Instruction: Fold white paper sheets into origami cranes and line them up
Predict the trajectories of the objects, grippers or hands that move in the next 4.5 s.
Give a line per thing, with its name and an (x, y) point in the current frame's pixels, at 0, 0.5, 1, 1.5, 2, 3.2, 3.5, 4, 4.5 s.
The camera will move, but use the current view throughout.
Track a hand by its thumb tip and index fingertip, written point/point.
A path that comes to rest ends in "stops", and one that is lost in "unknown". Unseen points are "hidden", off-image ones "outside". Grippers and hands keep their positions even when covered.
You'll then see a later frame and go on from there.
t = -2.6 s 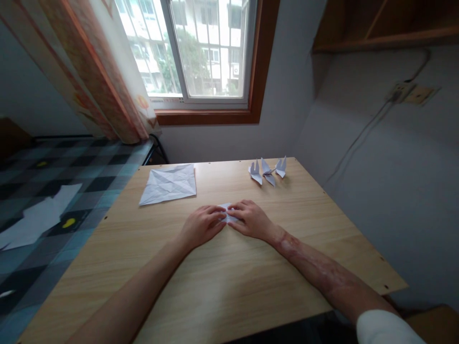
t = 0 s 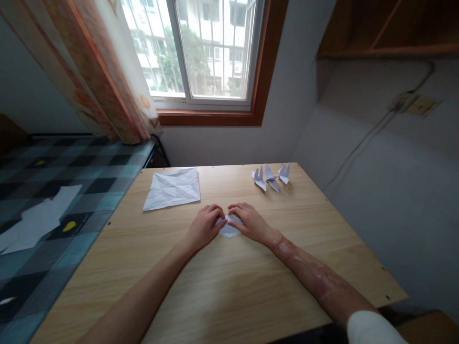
partly folded white paper crane: (229, 226) (229, 228) (228, 230) (229, 231) (230, 220) stops
right hand: (228, 224)/(228, 217) (227, 226)/(230, 220) (229, 227)/(230, 220) (229, 234)/(231, 221) (231, 227)/(232, 216) (238, 223)/(233, 222) (236, 218)/(234, 220) (235, 218)/(231, 209) (233, 223)/(228, 220)

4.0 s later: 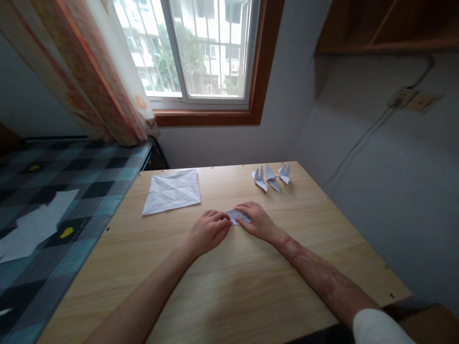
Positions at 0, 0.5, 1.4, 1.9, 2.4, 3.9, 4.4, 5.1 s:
left hand: (228, 227)/(234, 227) (228, 225)/(232, 225) (228, 218)/(230, 220) (227, 217)/(230, 219) (227, 219)/(229, 218) (229, 222)/(230, 224) (227, 220)/(225, 212) (232, 217)/(231, 215)
right hand: (237, 220)/(232, 211) (234, 225)/(230, 222) (236, 215)/(234, 218) (236, 217)/(236, 218) (236, 217)/(236, 218) (233, 222)/(234, 223) (236, 218)/(239, 221) (234, 217)/(237, 214)

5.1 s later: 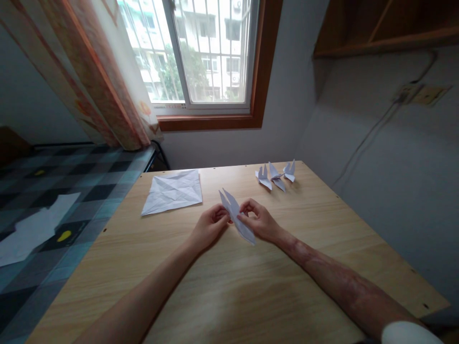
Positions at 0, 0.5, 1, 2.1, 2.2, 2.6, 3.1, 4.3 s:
right hand: (238, 216)/(241, 213) (235, 222)/(237, 218) (237, 217)/(239, 201) (239, 215)/(238, 218) (238, 217)/(237, 214) (237, 223)/(231, 207) (239, 215)/(236, 213) (239, 219)/(234, 210)

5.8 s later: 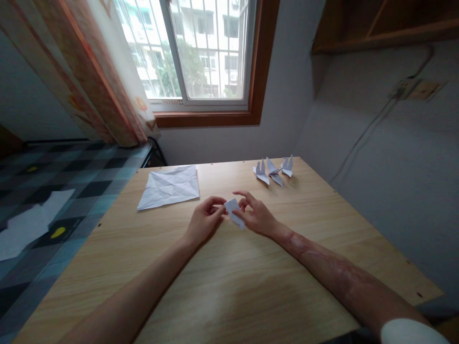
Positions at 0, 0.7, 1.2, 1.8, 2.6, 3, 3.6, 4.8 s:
right hand: (234, 211)/(233, 194) (233, 212)/(233, 201) (233, 212)/(233, 204) (231, 212)/(233, 207) stops

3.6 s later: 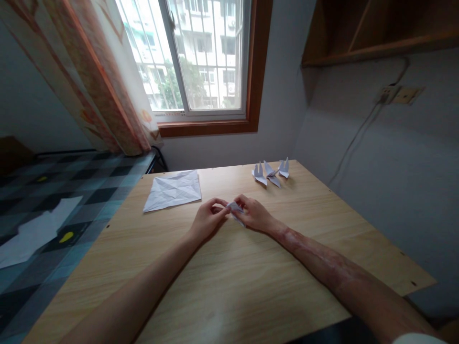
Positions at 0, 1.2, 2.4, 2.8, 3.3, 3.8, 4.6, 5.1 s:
left hand: (234, 207)/(229, 208) (233, 208)/(228, 208) (232, 210)/(227, 212) (232, 209)/(228, 211) (233, 211)/(230, 212) (233, 201)/(230, 202) (226, 196)/(225, 198) (227, 203)/(230, 196)
right hand: (232, 211)/(235, 209) (232, 211)/(235, 209) (234, 211)/(235, 211) (233, 209)/(235, 210) (232, 211)/(234, 210) (231, 206)/(237, 203) (235, 209)/(228, 203) (240, 208)/(231, 198)

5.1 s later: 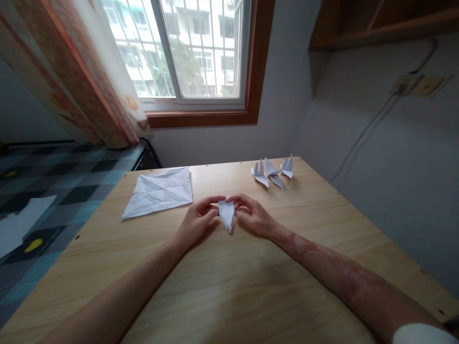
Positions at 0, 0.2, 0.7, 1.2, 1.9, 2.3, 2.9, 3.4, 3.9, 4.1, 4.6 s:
left hand: (222, 209)/(226, 200) (224, 210)/(227, 200) (222, 210)/(227, 200) (223, 209)/(227, 200) (231, 214)/(233, 206) (230, 210)/(228, 211) (223, 203)/(222, 201) (222, 208)/(224, 196) (226, 209)/(225, 200) (227, 209)/(227, 206) (227, 206)/(223, 213)
right hand: (237, 215)/(227, 204) (233, 213)/(226, 204) (234, 211)/(227, 202) (234, 213)/(227, 203) (232, 204)/(234, 207) (230, 205)/(234, 206) (232, 214)/(223, 201) (234, 213)/(225, 194) (230, 214)/(225, 197) (230, 207)/(227, 206) (225, 215)/(226, 215)

